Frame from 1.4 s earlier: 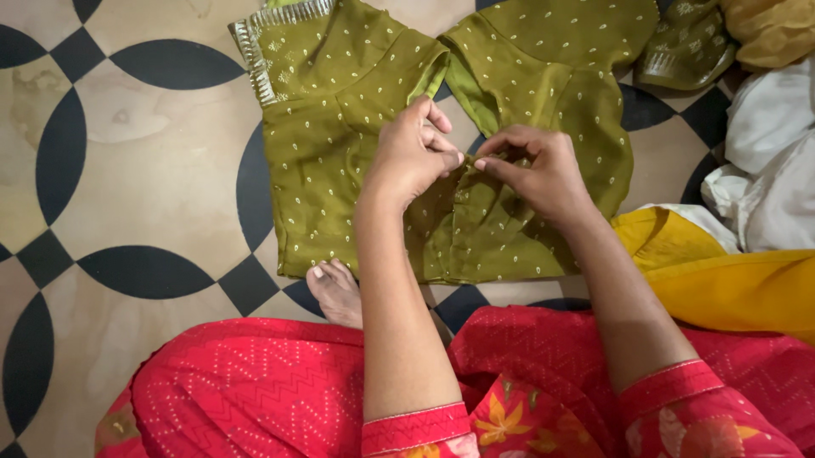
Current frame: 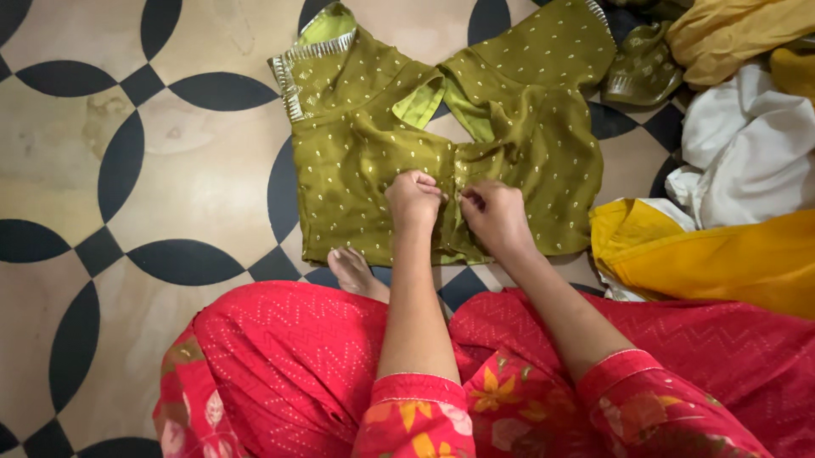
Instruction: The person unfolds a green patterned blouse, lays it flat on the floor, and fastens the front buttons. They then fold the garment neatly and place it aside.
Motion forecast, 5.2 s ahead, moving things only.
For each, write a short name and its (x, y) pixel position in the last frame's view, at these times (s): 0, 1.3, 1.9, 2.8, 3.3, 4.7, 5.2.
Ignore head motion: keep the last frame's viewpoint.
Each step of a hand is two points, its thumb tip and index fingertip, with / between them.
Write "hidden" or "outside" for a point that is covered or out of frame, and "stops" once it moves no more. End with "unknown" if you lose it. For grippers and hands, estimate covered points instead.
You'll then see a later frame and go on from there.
left hand: (433, 195)/(434, 186) (441, 190)/(423, 180) (442, 189)/(424, 180) (429, 178)/(424, 176) (430, 184)/(427, 181) stops

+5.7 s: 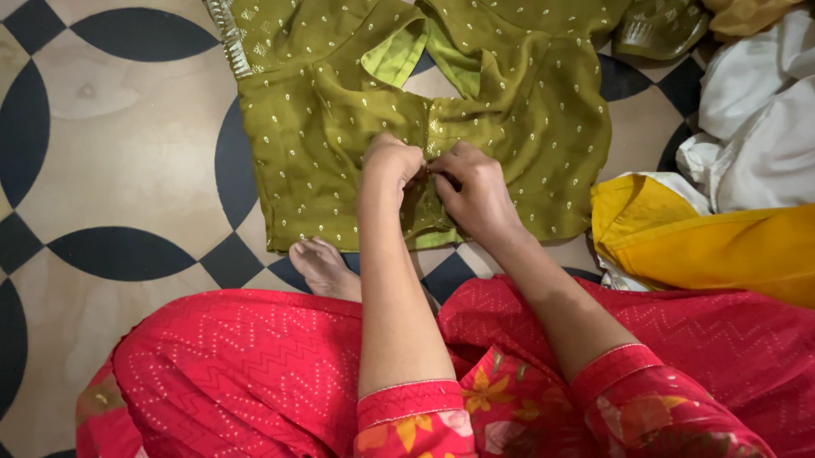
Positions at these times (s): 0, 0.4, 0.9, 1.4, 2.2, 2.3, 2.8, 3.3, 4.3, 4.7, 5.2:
green patterned blouse: (429, 111) (432, 108) (433, 111) (430, 106) (432, 107) (433, 107) (440, 98) (444, 91) stops
left hand: (416, 163)/(412, 157) (419, 161)/(417, 152) (418, 162)/(407, 156) (421, 167)/(415, 170) (419, 168)/(416, 171) (421, 173)/(407, 164) (428, 156)/(414, 153) (431, 157)/(424, 144) (432, 152)/(423, 135) stops
right hand: (440, 177)/(435, 166) (440, 177)/(435, 166) (443, 188)/(429, 175) (440, 177)/(434, 164) (446, 182)/(437, 171) (448, 185)/(435, 172) (452, 161)/(453, 148) (458, 146)/(456, 132) (463, 140)/(465, 127) (464, 141)/(461, 128) (465, 149)/(456, 135)

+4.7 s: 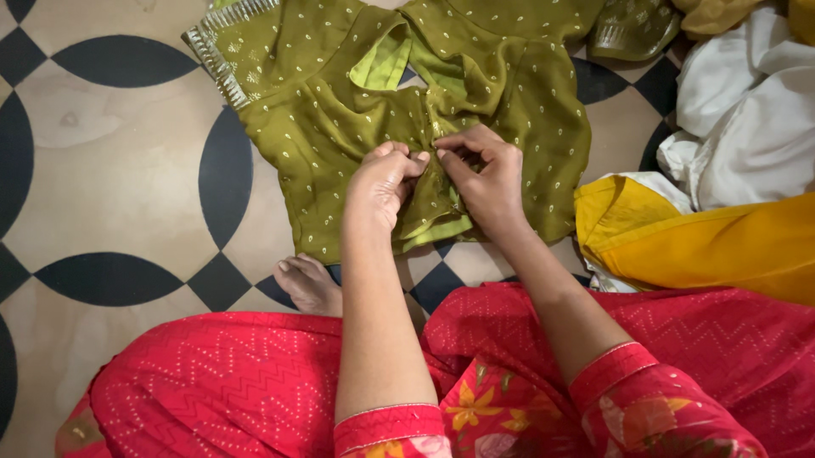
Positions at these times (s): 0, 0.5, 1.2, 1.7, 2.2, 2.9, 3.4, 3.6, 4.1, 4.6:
left hand: (418, 163)/(409, 146) (422, 165)/(410, 149) (423, 172)/(410, 157) (429, 169)/(416, 156) (431, 176)/(419, 159) (429, 171)/(418, 149) (433, 172)/(423, 150) (435, 168)/(418, 152) (426, 169)/(414, 150) (427, 162)/(413, 146)
right hand: (446, 154)/(443, 142) (448, 162)/(438, 149) (447, 161)/(436, 145) (440, 150)/(438, 151) (447, 157)/(451, 161) (453, 155)/(455, 169) (455, 158)/(455, 173) (458, 148)/(449, 161) (447, 147)/(448, 167) (441, 146)/(453, 153)

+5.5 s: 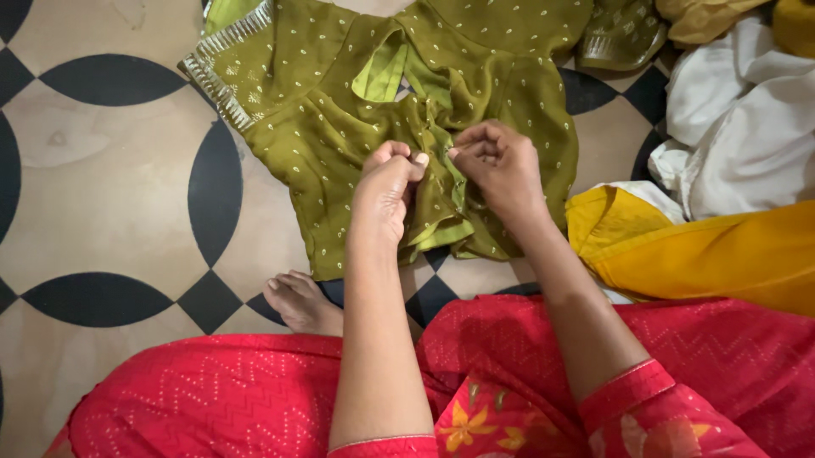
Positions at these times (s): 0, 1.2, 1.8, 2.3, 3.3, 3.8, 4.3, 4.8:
left hand: (422, 166)/(409, 154) (436, 148)/(439, 147) (434, 138)/(398, 126) (430, 140)/(395, 124) (432, 147)/(402, 134) (426, 156)/(409, 143) (432, 155)/(415, 144) (437, 157)/(424, 146)
right hand: (455, 155)/(460, 148) (451, 150)/(451, 156) (460, 136)/(462, 131) (456, 137)/(457, 129) (447, 146)/(445, 133) (448, 146)/(441, 141) (451, 146)/(447, 163) (456, 144)/(453, 149)

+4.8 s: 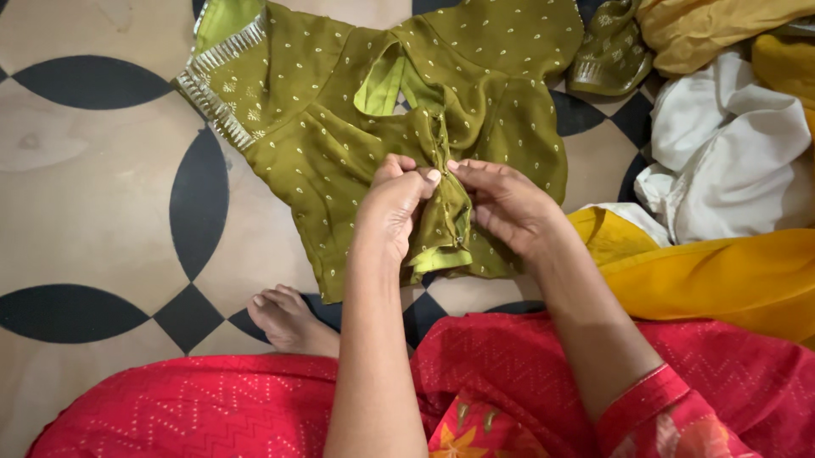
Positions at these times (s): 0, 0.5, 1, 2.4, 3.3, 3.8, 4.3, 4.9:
right hand: (455, 166)/(451, 170) (451, 179)/(456, 182) (443, 177)/(459, 183) (458, 176)/(449, 158) (455, 172)/(450, 158) (453, 172)/(450, 159) (459, 171)/(451, 154) (471, 157)/(473, 149)

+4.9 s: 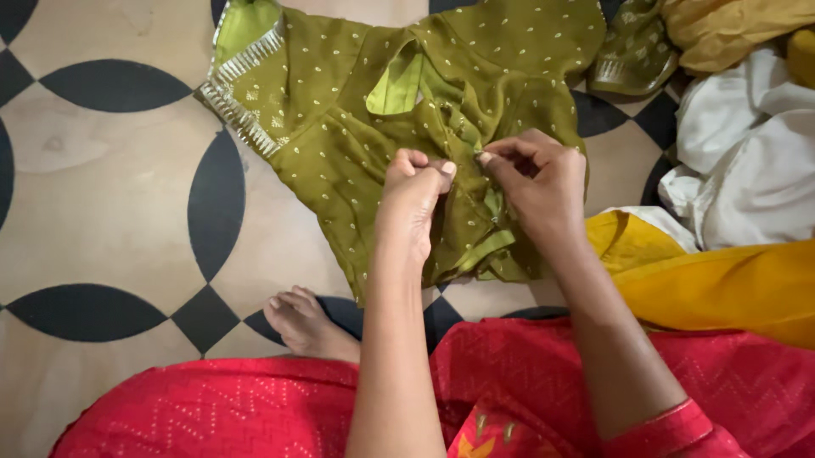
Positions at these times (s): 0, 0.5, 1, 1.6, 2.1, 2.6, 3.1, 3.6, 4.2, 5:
left hand: (452, 170)/(430, 157) (447, 165)/(426, 158) (454, 164)/(431, 155) (455, 163)/(435, 159) (453, 164)/(432, 158) (454, 172)/(434, 162) (452, 172)/(434, 164) (469, 157)/(463, 151) (469, 161)/(446, 148) (471, 149)/(446, 141)
right hand: (486, 159)/(488, 152) (474, 173)/(470, 155) (473, 170)/(470, 155) (473, 167)/(472, 154) (471, 159)/(471, 166) (470, 162)/(465, 167) (469, 163)/(462, 180) (480, 156)/(472, 175) (483, 157)/(481, 167) (492, 155)/(493, 143)

